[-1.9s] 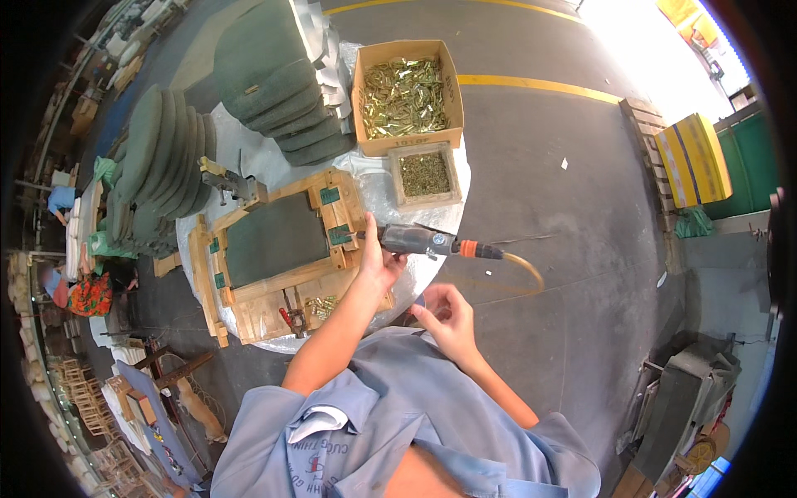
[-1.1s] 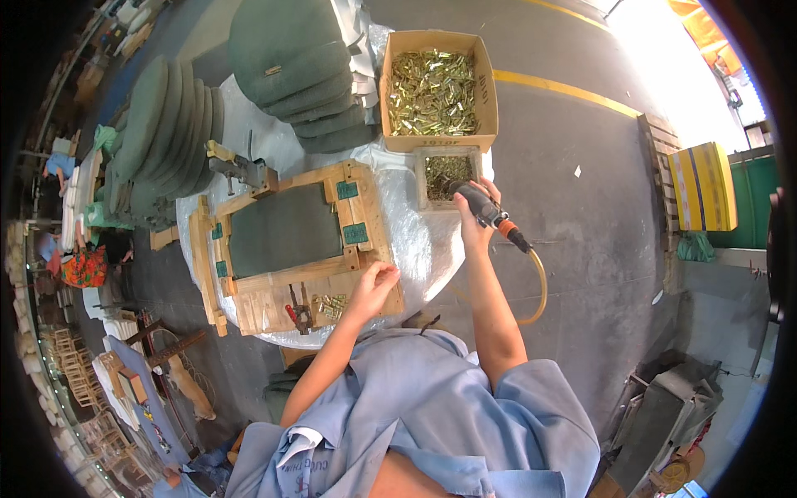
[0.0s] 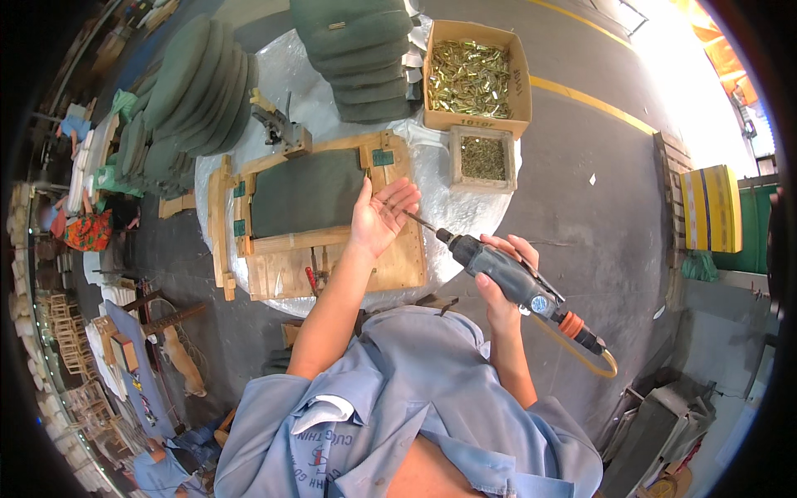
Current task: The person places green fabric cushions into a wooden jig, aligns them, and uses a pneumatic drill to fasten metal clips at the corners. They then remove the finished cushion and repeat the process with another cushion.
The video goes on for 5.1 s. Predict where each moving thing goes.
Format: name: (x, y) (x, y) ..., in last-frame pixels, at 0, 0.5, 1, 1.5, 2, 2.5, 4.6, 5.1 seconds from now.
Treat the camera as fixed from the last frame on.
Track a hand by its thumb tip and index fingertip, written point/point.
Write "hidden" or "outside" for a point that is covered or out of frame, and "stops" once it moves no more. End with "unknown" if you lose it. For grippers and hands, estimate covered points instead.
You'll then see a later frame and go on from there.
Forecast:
grey pneumatic screwdriver: (511, 276) (482, 271) (481, 260) (474, 203) (429, 160) (407, 159) (453, 215) (431, 174)
left hand: (364, 180)/(404, 182) (362, 188)/(402, 191) (374, 209)/(384, 214) (356, 211)/(373, 216) (368, 205)/(376, 182) (377, 203)/(380, 183) (355, 227)/(361, 231) (334, 212)/(343, 223)
right hand: (474, 278)/(512, 236) (442, 273)/(476, 229) (440, 261)/(475, 219) (449, 209)/(461, 175) (400, 170)/(416, 136) (380, 170)/(390, 138) (412, 230)/(433, 188) (398, 190)/(411, 155)

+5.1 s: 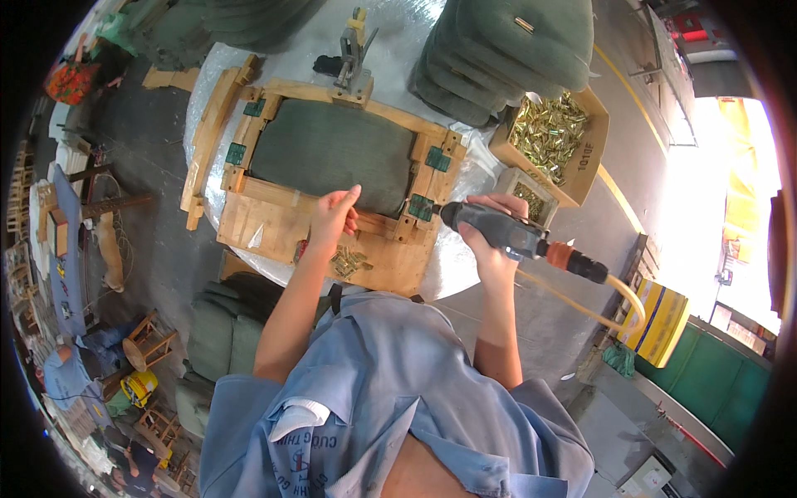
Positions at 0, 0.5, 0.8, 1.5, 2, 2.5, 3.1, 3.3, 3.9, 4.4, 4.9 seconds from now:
grey pneumatic screwdriver: (504, 232) (485, 181) (481, 182) (486, 180) (448, 157) (462, 264) (366, 301) (364, 297) (363, 294) (363, 272) (344, 246)
left hand: (361, 190)/(361, 202) (356, 178)/(356, 196) (357, 178)/(357, 195) (358, 178)/(358, 196) (358, 178)/(359, 195) (308, 179)/(352, 188) (296, 178)/(342, 197) (291, 177)/(335, 196) (298, 195)/(310, 207) (300, 197)/(310, 203) (306, 172)/(309, 175)
right hand: (463, 226)/(494, 198) (449, 179)/(471, 156) (447, 179)/(470, 155) (450, 176)/(474, 154) (416, 168)/(430, 146) (409, 250)/(457, 220) (321, 286)/(370, 253) (320, 280)/(366, 250) (319, 272)/(373, 248) (323, 260)/(371, 227) (314, 227)/(360, 208)

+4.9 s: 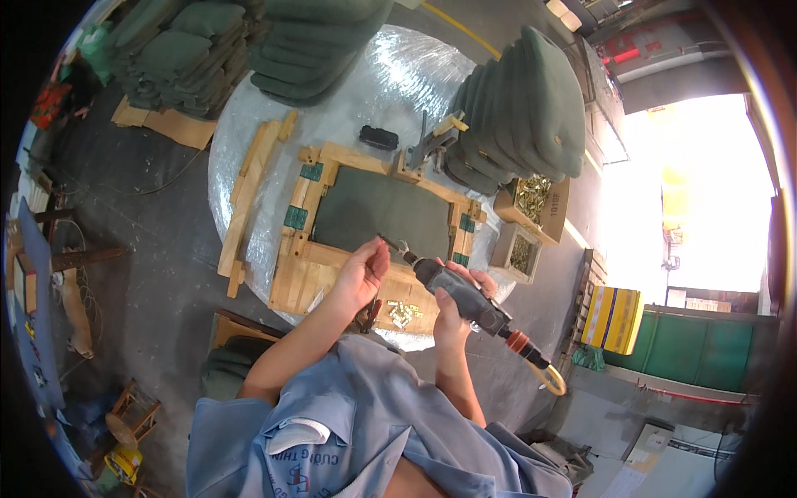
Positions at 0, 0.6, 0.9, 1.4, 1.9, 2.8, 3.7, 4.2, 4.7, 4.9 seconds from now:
grey pneumatic screwdriver: (466, 299) (454, 277) (454, 276) (427, 229) (399, 194) (387, 186) (367, 158) (452, 300) (464, 314) (477, 314)
left hand: (373, 240)/(376, 242) (352, 223)/(356, 224) (351, 224)/(356, 224) (341, 216)/(341, 210) (327, 224)/(331, 201) (327, 218)/(329, 207) (289, 243)/(296, 239) (296, 231)/(334, 221) (318, 250)/(343, 248) (335, 272)/(344, 271)
right hand: (438, 288)/(472, 271) (422, 269)/(456, 251) (423, 271)/(456, 246) (391, 223)/(422, 201) (364, 195)/(387, 170) (354, 191)/(373, 162) (336, 172)/(352, 143) (406, 300)/(440, 262) (422, 317)/(455, 277) (438, 319)/(472, 279)

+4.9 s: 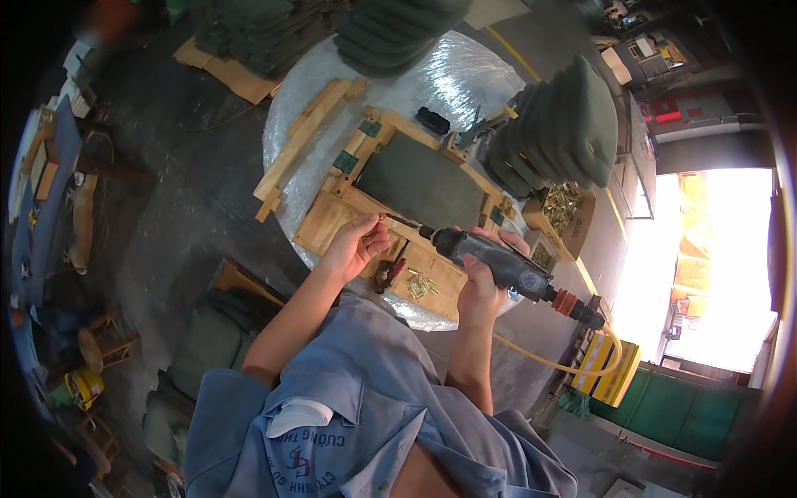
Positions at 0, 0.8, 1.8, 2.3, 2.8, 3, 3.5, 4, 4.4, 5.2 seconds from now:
grey pneumatic screwdriver: (506, 265) (496, 265) (473, 191) (434, 140) (430, 134) (431, 130) (428, 125) (429, 119) (485, 283) (484, 291)
left hand: (370, 216)/(378, 219) (369, 219)/(377, 217) (374, 165)/(361, 170) (372, 164)/(356, 156) (372, 162)/(361, 151) (371, 165)/(359, 152) (368, 161)/(358, 148) (368, 162)/(352, 147) (362, 157)/(346, 148) (348, 237)/(343, 229)
right hand: (468, 262)/(505, 232) (464, 260)/(498, 234) (442, 188)/(474, 168) (408, 146)/(429, 126) (403, 138)/(424, 117) (404, 137)/(425, 116) (396, 132)/(418, 111) (398, 133)/(415, 113) (485, 278)/(489, 269) (496, 298)/(481, 281)

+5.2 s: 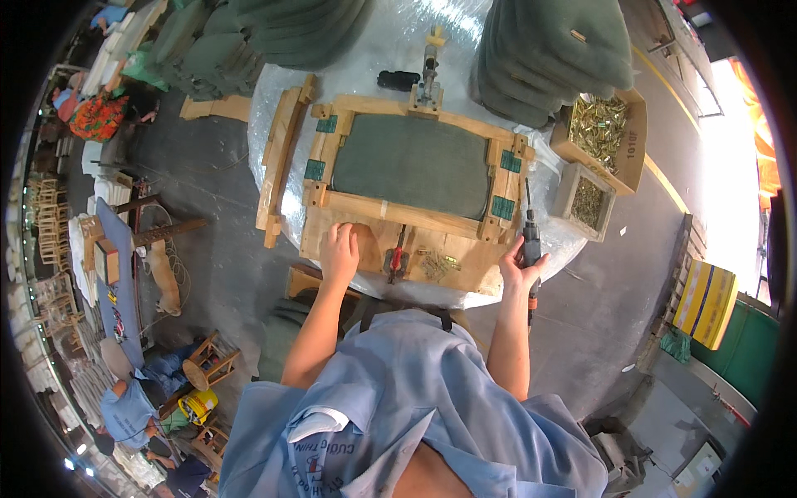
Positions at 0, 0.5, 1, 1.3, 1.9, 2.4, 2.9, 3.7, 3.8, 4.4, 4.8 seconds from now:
grey pneumatic screwdriver: (532, 249) (527, 227) (528, 222) (528, 224) stops
long curved wooden bar: (280, 157) (280, 157) (274, 158) (259, 145) (388, 150) (417, 124) (416, 132) (416, 131) (417, 132) (417, 135) (419, 140)
large grey toggle clamp with yellow handle: (430, 72) (430, 72) (430, 72) (430, 72) (430, 76) (428, 77) (446, 87) (461, 92) (462, 93) (457, 92) (466, 101)
left hand: (354, 233)/(348, 227) (287, 198)/(267, 185) (269, 187)/(259, 181) (251, 200)/(235, 188) (360, 155)/(365, 135) (405, 133)/(411, 111) (407, 142)/(409, 119) stops
right hand: (549, 253)/(528, 237) (538, 222)/(529, 219) (534, 225)/(521, 232) (507, 154)/(505, 154) (413, 32)/(417, 32) (411, 27)/(415, 28) (425, 8)/(424, 7) (436, 27)/(447, 41) (437, 27)/(446, 39) (437, 33)/(437, 42) (447, 44)/(448, 50)

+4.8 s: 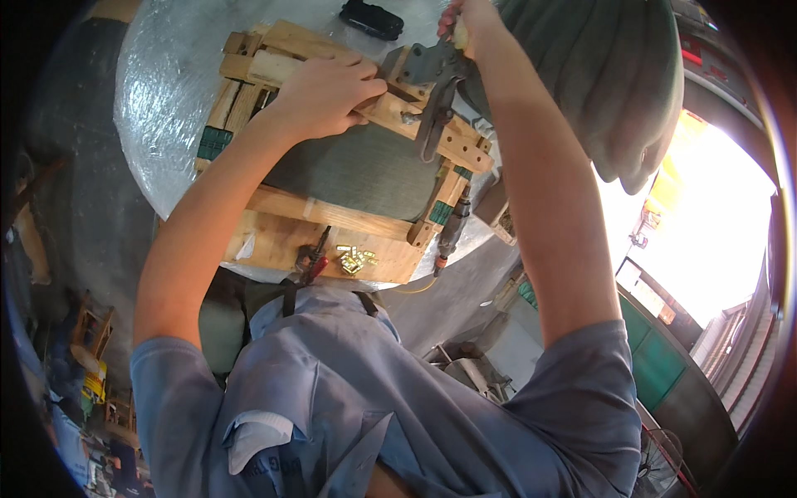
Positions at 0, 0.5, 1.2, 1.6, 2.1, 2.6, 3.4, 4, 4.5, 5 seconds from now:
long curved wooden bar: (364, 100) (360, 96) (360, 96) (360, 96) (360, 96) (360, 96) (337, 109) (112, 132) (171, 74) (173, 74)
large grey toggle clamp with yellow handle: (442, 72) (454, 76) (434, 72) (425, 61) (411, 57) (421, 62) (460, 60) stops
left hand: (359, 117)/(373, 93) (364, 172)/(355, 134) (252, 127)/(207, 114) (253, 121)/(214, 108) (246, 119)/(209, 108) (256, 109)/(219, 95) (257, 115)/(212, 98) (116, 133)/(126, 124) (184, 108)/(152, 111) (188, 108)/(152, 110)
right hand: outside/(461, 7) outside/(454, 5) outside/(445, 2) outside outside outside (370, 180)/(392, 146) (274, 274)/(284, 242) (304, 245)/(316, 227) (312, 275)/(312, 283)

